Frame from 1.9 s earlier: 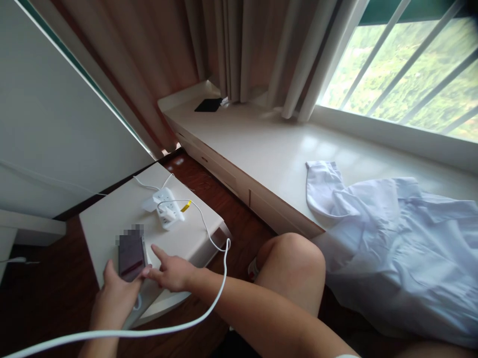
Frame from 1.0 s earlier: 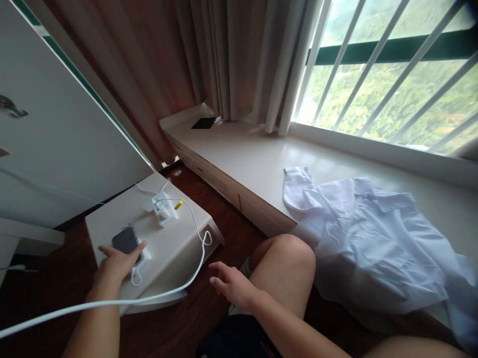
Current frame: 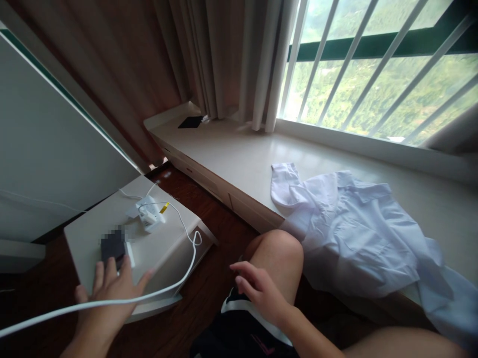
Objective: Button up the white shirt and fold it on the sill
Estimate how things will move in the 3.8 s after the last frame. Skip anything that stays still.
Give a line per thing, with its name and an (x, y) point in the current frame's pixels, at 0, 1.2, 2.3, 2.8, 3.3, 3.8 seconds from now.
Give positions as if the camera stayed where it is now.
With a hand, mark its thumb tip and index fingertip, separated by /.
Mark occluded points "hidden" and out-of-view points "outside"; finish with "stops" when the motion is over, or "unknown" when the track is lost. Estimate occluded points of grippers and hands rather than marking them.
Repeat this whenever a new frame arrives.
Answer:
white long-sleeved shirt: (351, 231) (330, 221) (321, 220) (323, 223) (320, 220) (319, 223)
left hand: (147, 266)/(128, 257) (363, 243)/(368, 244) (372, 187)/(367, 197) (371, 186)/(355, 184) (372, 185)/(365, 192) (359, 174)/(353, 181)
right hand: (237, 278)/(230, 271) outside (384, 187)/(375, 192) (384, 191)/(379, 193) (381, 197)/(376, 190) (387, 203)/(382, 191)

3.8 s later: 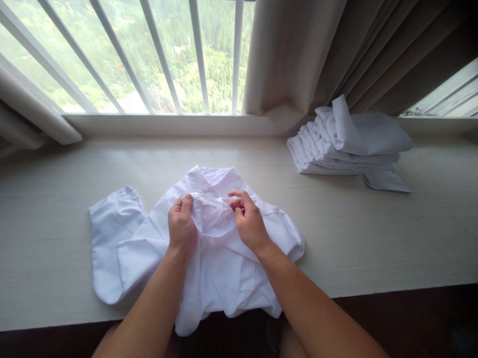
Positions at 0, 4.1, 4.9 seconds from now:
white long-sleeved shirt: (213, 244) (228, 233) (218, 241)
right hand: (238, 210)/(228, 197) (227, 203)/(231, 208) (224, 211)/(225, 208)

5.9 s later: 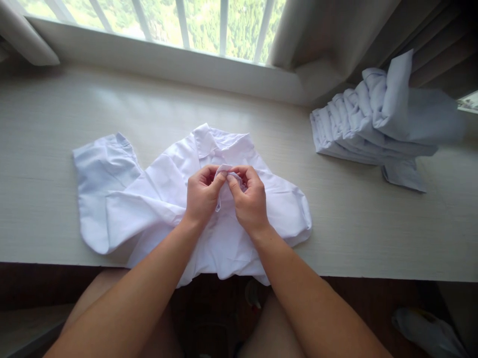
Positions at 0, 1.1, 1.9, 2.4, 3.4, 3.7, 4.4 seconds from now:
right hand: (229, 175)/(229, 174) (236, 171)/(236, 176) stops

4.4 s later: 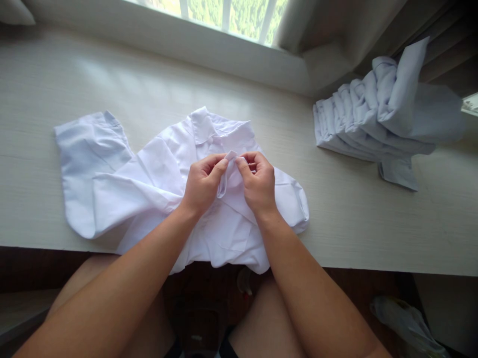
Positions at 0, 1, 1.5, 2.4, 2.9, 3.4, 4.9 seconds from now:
white long-sleeved shirt: (211, 194) (210, 197) (214, 195) (223, 192) (225, 193) (231, 192) (230, 196)
left hand: (231, 158)/(236, 159) (227, 153)/(229, 158) (232, 155)/(230, 156) (234, 160)/(231, 158) (233, 160)/(229, 161) (232, 162)/(234, 160) (241, 172)/(237, 165)
right hand: (236, 157)/(236, 163) (229, 155)/(230, 163) (232, 153)/(226, 161) (229, 154)/(234, 166) (228, 158)/(234, 167) (228, 158)/(232, 167) (228, 161)/(226, 167)

